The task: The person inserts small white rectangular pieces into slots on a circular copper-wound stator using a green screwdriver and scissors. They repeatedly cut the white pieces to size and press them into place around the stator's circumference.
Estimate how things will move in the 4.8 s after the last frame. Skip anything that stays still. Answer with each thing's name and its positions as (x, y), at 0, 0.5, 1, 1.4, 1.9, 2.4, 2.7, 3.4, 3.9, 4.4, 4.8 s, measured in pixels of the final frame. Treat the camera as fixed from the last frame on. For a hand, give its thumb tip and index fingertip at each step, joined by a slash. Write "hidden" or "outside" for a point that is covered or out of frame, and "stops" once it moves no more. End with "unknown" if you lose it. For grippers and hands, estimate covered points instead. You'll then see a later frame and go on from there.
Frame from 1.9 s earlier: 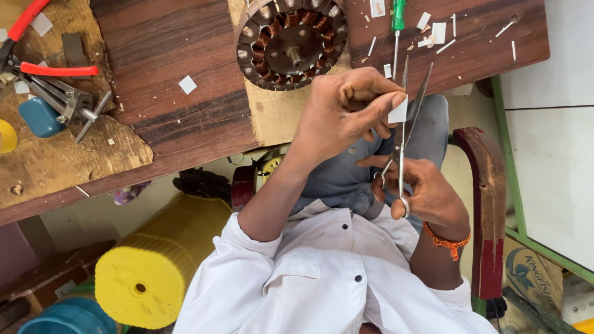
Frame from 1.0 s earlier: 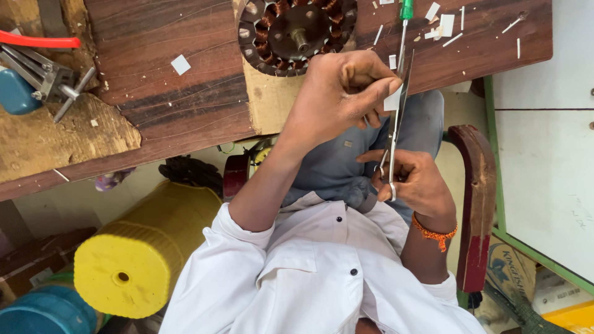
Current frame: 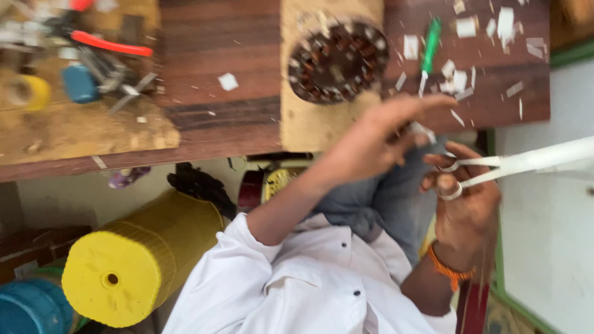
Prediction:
steel scissors: (520, 163) (524, 170) (513, 174) (526, 171) (493, 154) (406, 160) (408, 162) (407, 159) (527, 173) (545, 184) (450, 156)
small white insulation piece: (423, 133) (449, 161) (454, 155) (457, 150) (427, 150) (407, 124) (406, 129) (403, 126) (410, 148) (446, 176) (431, 140)
left hand: (422, 141)/(453, 101) (447, 162)/(468, 129) (434, 181)/(454, 178) (439, 154)/(453, 141) (432, 143)/(436, 133) (410, 114)/(409, 110) (409, 118)/(407, 116) (405, 113)/(401, 113) (412, 140)/(453, 114) (435, 174)/(445, 166) (422, 137)/(424, 130)
right hand: (444, 178)/(453, 149) (449, 168)/(459, 157) (441, 161)/(460, 161) (445, 153)/(466, 158) (421, 165)/(432, 152) (387, 228)/(370, 182) (387, 225)/(370, 182) (384, 226)/(379, 191) (457, 184)/(465, 150) (458, 171)/(475, 168) (401, 206)/(399, 167)

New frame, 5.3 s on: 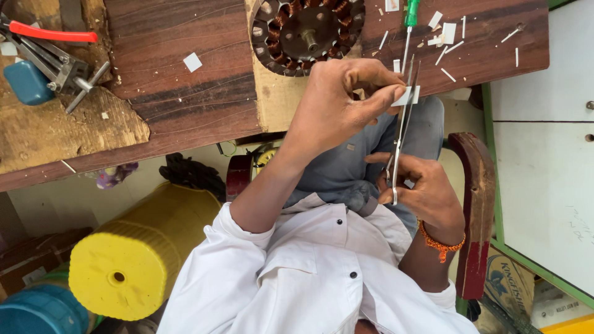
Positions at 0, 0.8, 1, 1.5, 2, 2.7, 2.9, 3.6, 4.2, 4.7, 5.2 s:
steel scissors: (400, 137) (441, 96) (434, 35) outside stops
small white insulation piece: (405, 96) (395, 48) (392, 52) (386, 52) (398, 55) (416, 60) (421, 61) hidden hidden hidden (406, 98)
left hand: (400, 87)/(401, 86) (389, 55)/(400, 31) (381, 52)/(390, 34) (379, 50)/(377, 41) (409, 74)/(416, 64) (409, 66)/(410, 52) (409, 72)/(414, 52) (407, 85)/(407, 65) (412, 109)/(415, 95) (408, 103)/(411, 82) (390, 111)/(396, 88)
right hand: (374, 202)/(372, 163) (422, 144)/(424, 115) (417, 85)/(436, 28) (392, 44)/(401, 16) (426, 67)/(434, 73) (416, 47)/(425, 47) (418, 54)/(427, 51) (415, 59)/(432, 58) (431, 98)/(445, 99) (424, 77)/(431, 73) (404, 84)/(423, 83)

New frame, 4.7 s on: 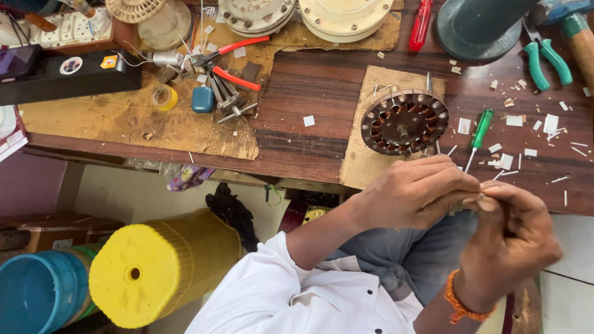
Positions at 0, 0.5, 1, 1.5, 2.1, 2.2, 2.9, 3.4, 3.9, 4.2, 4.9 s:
small white insulation piece: hidden (467, 200) (475, 237) (481, 225) (488, 211) (480, 198) (434, 166) (421, 163) (451, 155) (444, 158) (439, 153)
round copper-wound stator: (405, 123) (405, 123) (405, 123) (405, 123) (407, 125) (411, 132) (426, 146) (413, 139) (431, 146) stops
left hand: (470, 202)/(476, 186) (454, 203)/(463, 187) (461, 241)/(474, 226) (452, 220)/(461, 219) (406, 125)/(401, 89) (405, 135)/(404, 109) (419, 157)/(425, 128) (417, 152)/(431, 126) (429, 157)/(445, 132) (431, 158)/(446, 133) (427, 160)/(429, 137)
right hand: (486, 188)/(491, 188) (465, 191)/(482, 195) (491, 238)/(488, 230) (469, 214)/(458, 218) (491, 202)/(503, 214) (483, 195)/(496, 200) (438, 163)/(447, 169) (428, 156)/(433, 160) (460, 153)/(465, 155) (456, 155)/(451, 152) (446, 151)/(452, 151)

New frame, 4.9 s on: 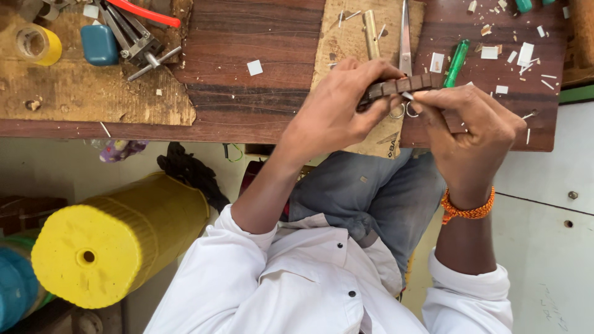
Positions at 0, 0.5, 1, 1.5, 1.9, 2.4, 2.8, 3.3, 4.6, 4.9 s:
small white insulation piece: (408, 96) (400, 109) (409, 110) hidden hidden hidden (370, 103) (369, 116) hidden hidden
round copper-wound stator: (399, 88) (399, 98) (407, 99) (402, 85) (392, 73) (374, 79) (371, 97) (369, 110) (368, 117) (369, 115)
left hand: (394, 104)/(397, 75) (389, 113)/(397, 83) (398, 112)/(404, 82) (395, 103)/(406, 68) (386, 91)/(398, 60) (371, 93)/(399, 55) (357, 109)/(383, 74) (367, 123)/(362, 89) (365, 124)/(356, 98) (369, 123)/(359, 99)
right hand: (416, 92)/(423, 94) (423, 110)/(413, 109) (428, 114)/(420, 110) (410, 98)/(404, 91) (409, 97)/(395, 80) (396, 93)/(386, 80) (370, 111)/(385, 69) (369, 120)/(384, 84) (368, 126)/(381, 97) (371, 123)/(381, 96)

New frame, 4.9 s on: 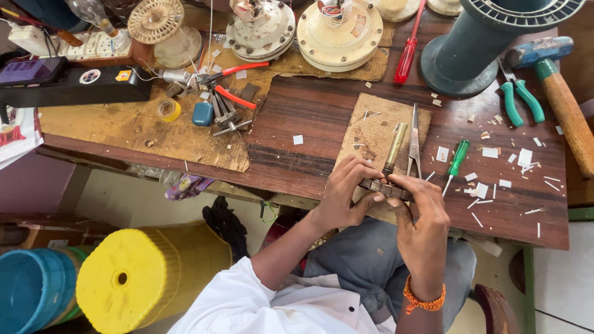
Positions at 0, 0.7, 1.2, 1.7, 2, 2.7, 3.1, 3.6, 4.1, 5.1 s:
round copper-wound stator: (384, 188) (388, 204) (390, 204) (388, 207) (392, 204) (400, 172) (398, 166) (401, 170) (400, 174) (408, 172)
green-handled screwdriver: (453, 170) (453, 170) (453, 170) (453, 170) (453, 170) (456, 155) (538, 192) (458, 176) (434, 171) (444, 179)
left hand: (385, 196)/(378, 175) (382, 213)/(380, 191) (390, 222)/(382, 192) (388, 227)/(379, 205) (392, 220)/(381, 195) (388, 182)/(387, 156) (391, 172)/(388, 155) (401, 181)/(399, 160) (408, 189)/(406, 156) (414, 186)/(414, 159)
right hand: (387, 196)/(395, 176) (392, 208)/(412, 186) (396, 209)/(414, 194) (393, 216)/(411, 205) (401, 209)/(416, 200) (454, 167)/(475, 137) (558, 199)/(534, 193) (452, 173)/(474, 162) (421, 171)/(450, 165) (443, 177)/(462, 170)

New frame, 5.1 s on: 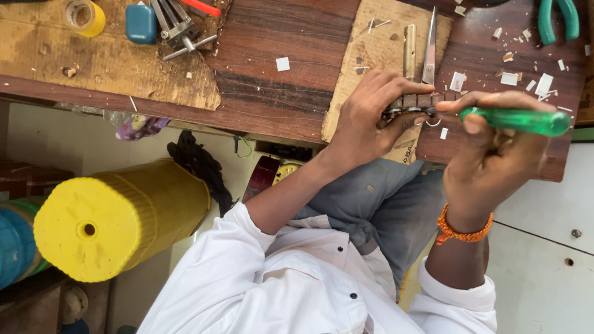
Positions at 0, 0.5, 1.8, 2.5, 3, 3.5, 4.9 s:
round copper-wound stator: (418, 103) (427, 122) (426, 140) (426, 139) (406, 105) stops
green-handled screwdriver: (478, 117) (474, 159) (484, 173) (486, 159) (516, 139) (497, 112) (505, 122)
left hand: (422, 120)/(429, 87) (427, 136)/(442, 107) (421, 169)/(443, 141) (421, 157)/(438, 127) (402, 127)/(413, 90) (407, 126)/(418, 89) (400, 119)/(408, 84)
right hand: (473, 113)/(491, 102) (471, 157)/(491, 150) (480, 172)/(512, 167) (493, 160)/(529, 155) (532, 151)/(558, 129) (500, 107)/(536, 97) (508, 125)/(542, 110)

